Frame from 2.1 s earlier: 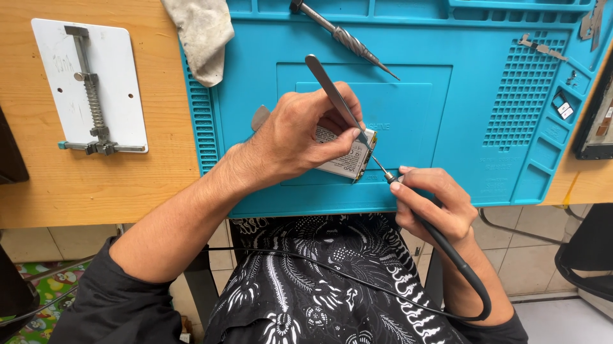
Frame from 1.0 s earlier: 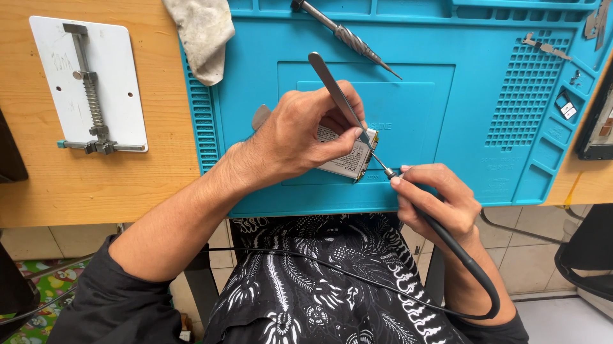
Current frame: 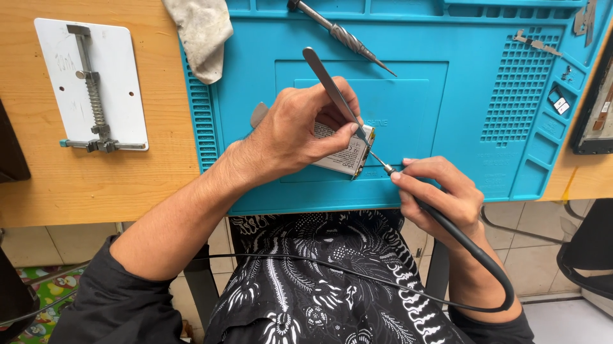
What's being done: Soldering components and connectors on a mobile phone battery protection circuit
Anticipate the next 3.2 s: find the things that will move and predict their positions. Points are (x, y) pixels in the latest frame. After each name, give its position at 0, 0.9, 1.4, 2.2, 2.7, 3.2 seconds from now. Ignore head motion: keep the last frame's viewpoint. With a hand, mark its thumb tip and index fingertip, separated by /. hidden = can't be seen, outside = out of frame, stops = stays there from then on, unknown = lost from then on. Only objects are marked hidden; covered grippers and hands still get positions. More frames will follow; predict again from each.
metal tweezers: (333, 93) (334, 90) (335, 90) (295, 81) (284, 63) (291, 153)
black soldering iron: (438, 217) (438, 214) (438, 215) (485, 194) (497, 212) (474, 251)
left hand: (356, 126)/(353, 117) (355, 125)/(353, 117) (357, 125)/(353, 117) (335, 107)/(340, 98) (266, 79)/(262, 76) (423, 332)/(419, 294)
right hand: (403, 184)/(395, 179) (401, 180)/(394, 176) (402, 181)/(395, 176) (491, 203)/(493, 170) (486, 196)/(484, 194) (437, 214)/(516, 227)

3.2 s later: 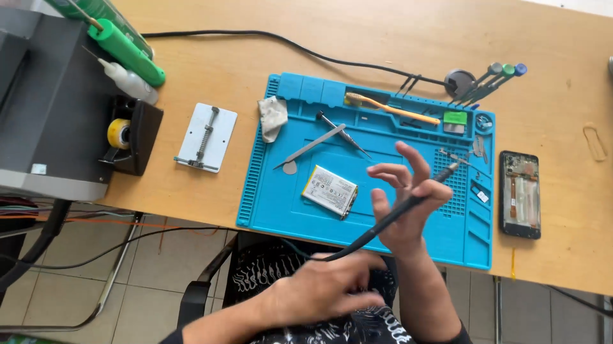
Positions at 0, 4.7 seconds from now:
silver phone battery: (329, 191) (392, 135)
left hand: (378, 302)/(377, 270) (157, 164)/(138, 132)
right hand: (378, 191)/(413, 194) (395, 146)/(399, 131)

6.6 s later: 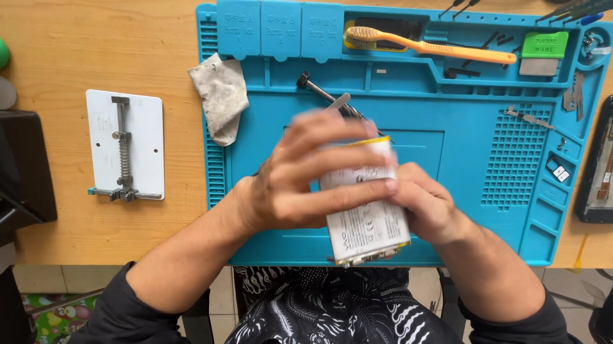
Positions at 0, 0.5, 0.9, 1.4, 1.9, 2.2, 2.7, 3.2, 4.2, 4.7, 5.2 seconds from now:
silver phone battery: (364, 203) (394, 198) (403, 236) (405, 212) (398, 214) (398, 210) (387, 199) (367, 170) (376, 162) (366, 168) (371, 172)
left hand: (374, 189)/(389, 179) (368, 250)/(384, 207) (346, 272)/(373, 213) (361, 213)/(368, 183) (369, 210)/(375, 172) (360, 221)/(360, 196) (352, 256)/(358, 226) (350, 176)/(367, 154) (349, 162)/(366, 137) (354, 152)/(359, 154) (354, 147)/(358, 144)
right hand: (394, 182)/(386, 212) (414, 204)/(408, 191) (422, 219)/(376, 212) (401, 227)/(423, 228) (401, 227)/(424, 228) (399, 222)/(416, 222) (401, 185)/(378, 206) (382, 187)/(387, 180) (379, 154)/(379, 163) (372, 162)/(374, 170) (378, 166)/(376, 169)

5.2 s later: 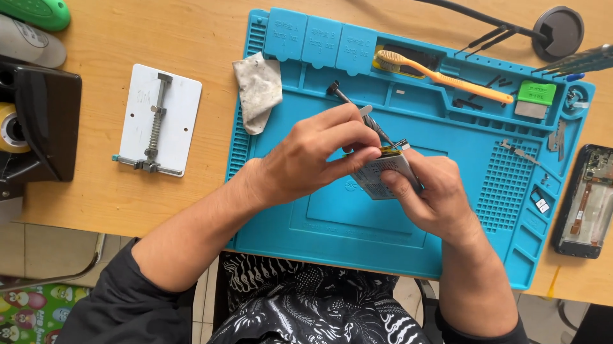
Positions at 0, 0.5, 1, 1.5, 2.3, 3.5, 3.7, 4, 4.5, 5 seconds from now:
silver phone battery: (385, 174) (383, 173) (391, 172) (398, 168) (394, 164) (383, 160) (382, 161) (379, 160) (388, 165) (388, 167)
left hand: (378, 146)/(381, 144) (380, 161)/(377, 154) (384, 162)/(370, 157) (379, 152)/(386, 152) (378, 156)/(383, 156) (367, 141)/(364, 145) (362, 136)/(372, 139) (364, 132)/(366, 139) (359, 135)/(375, 123) (366, 138)/(386, 131)
right hand: (389, 172)/(386, 175) (391, 163)/(391, 155) (401, 155)/(398, 156) (414, 151)/(411, 150) (413, 158)/(404, 152) (391, 151)/(399, 141) (388, 154)/(400, 145) (376, 159)/(373, 153) (390, 153)/(391, 161) (390, 155)/(394, 167)

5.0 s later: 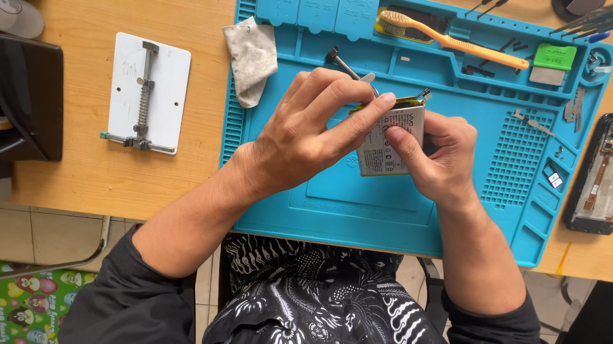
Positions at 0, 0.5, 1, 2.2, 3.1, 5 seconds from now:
silver phone battery: (391, 140) (390, 141) (385, 140) (391, 136) (399, 144) (399, 124)
left hand: (367, 106)/(388, 96) (370, 115)/(387, 101) (370, 113)/(370, 113) (354, 102)/(360, 115) (376, 127)/(399, 106) outside
right hand: (392, 128)/(397, 141) (393, 127)/(401, 147) (381, 132)/(402, 153) (390, 128)/(393, 134) (423, 135)/(412, 111) (411, 83)/(409, 86)

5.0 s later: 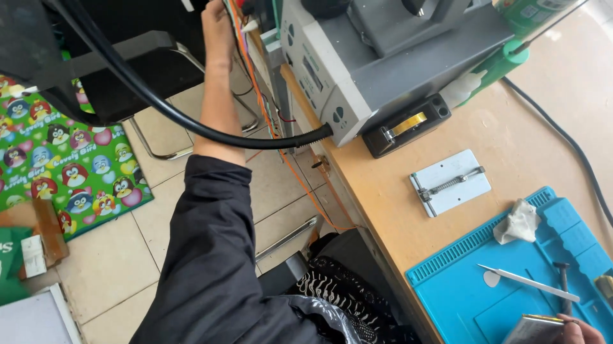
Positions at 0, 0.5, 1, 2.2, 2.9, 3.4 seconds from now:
silver phone battery: (538, 332) (522, 333) (519, 339) (522, 339) (496, 321) (496, 321)
red and black clip leads: hidden hidden (200, 124) (302, 230) (413, 222) (335, 211)
left hand: (228, 6)/(240, 8) (243, 34)/(243, 26) (204, 121)/(210, 122) (321, 246)/(324, 256) (448, 266)/(444, 259) (307, 269)/(311, 240)
right hand: (572, 318)/(560, 316) (559, 319)/(544, 313) (560, 329)/(549, 322) (542, 326)/(539, 319) outside outside

